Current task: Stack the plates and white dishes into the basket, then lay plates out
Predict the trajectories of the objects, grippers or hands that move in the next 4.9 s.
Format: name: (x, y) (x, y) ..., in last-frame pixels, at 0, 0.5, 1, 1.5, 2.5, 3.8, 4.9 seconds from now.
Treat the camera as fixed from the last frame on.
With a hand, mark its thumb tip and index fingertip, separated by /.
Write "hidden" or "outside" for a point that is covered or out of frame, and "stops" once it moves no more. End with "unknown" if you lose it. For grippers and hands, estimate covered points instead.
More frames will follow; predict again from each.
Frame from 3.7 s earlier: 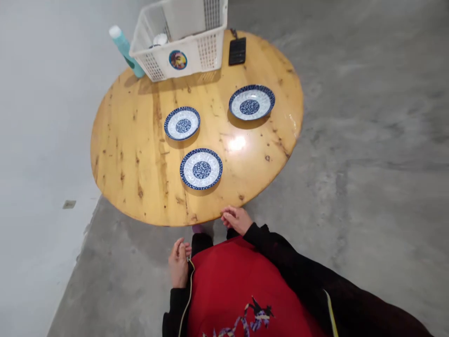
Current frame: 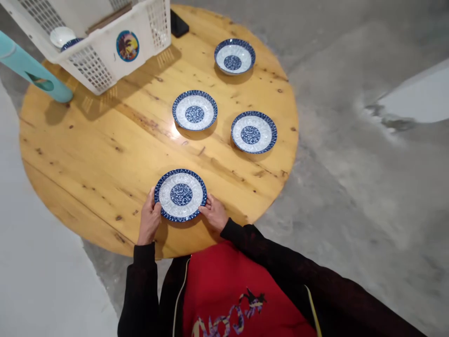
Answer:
right hand: (198, 208)/(198, 198) (196, 209)/(197, 200) (193, 208)/(195, 204) (207, 216)/(211, 210) (199, 205)/(201, 205) (214, 222)/(213, 216) (138, 291)/(142, 282)

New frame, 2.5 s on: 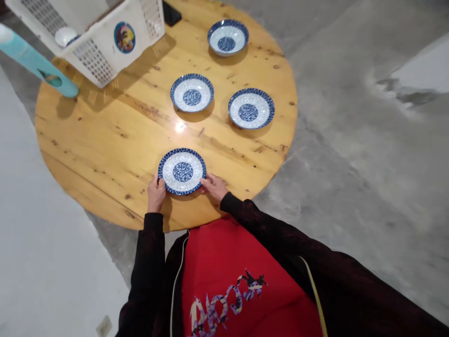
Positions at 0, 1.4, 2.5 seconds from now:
left hand: (164, 178)/(168, 172) (150, 207)/(147, 201) (113, 271)/(118, 260)
right hand: (200, 179)/(202, 181) (214, 191)/(213, 190) (148, 255)/(151, 250)

